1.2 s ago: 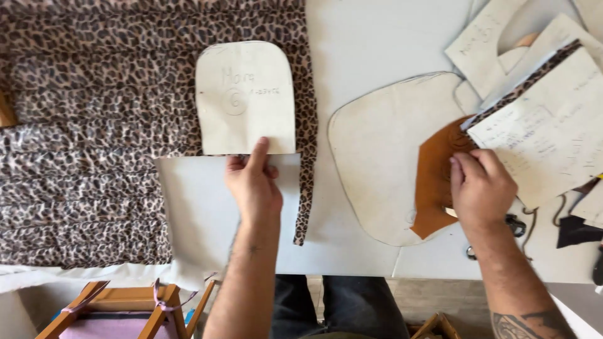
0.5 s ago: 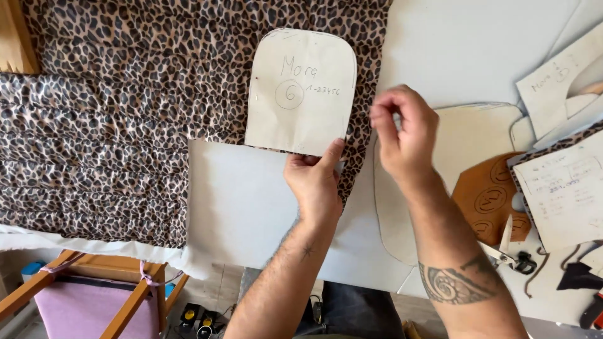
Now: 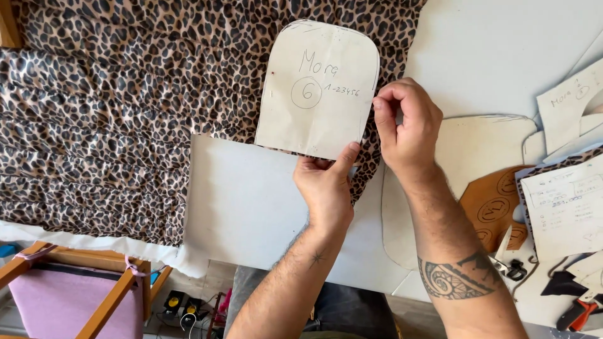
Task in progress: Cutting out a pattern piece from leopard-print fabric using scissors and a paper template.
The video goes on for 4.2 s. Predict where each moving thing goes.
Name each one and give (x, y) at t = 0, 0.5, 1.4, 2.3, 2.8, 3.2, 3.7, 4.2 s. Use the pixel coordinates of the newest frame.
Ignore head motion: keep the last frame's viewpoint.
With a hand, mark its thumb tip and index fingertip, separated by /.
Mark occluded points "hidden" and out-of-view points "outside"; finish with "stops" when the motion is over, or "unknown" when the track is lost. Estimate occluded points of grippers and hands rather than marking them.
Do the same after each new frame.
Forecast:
small sewing pin: (373, 102) (378, 102) (363, 104) (360, 98) hidden hidden hidden (370, 108)
leopard-print fabric: (160, 99) (164, 100) (166, 104) (175, 106) (176, 111) (171, 114) (218, 102) (218, 102)
left hand: (358, 136)/(336, 143) (357, 142)/(337, 150) (366, 141)/(353, 134) (357, 141)/(346, 127) (354, 141)/(351, 128) (353, 140)/(348, 125) (332, 201)/(330, 196) (348, 180)/(334, 155)
right hand: (380, 93)/(380, 98) (385, 94)/(384, 101) (366, 95)/(366, 98) (363, 92)/(365, 94) (343, 155)/(362, 104) (342, 150)/(364, 108) (370, 267)/(381, 254) (478, 279)/(510, 265)

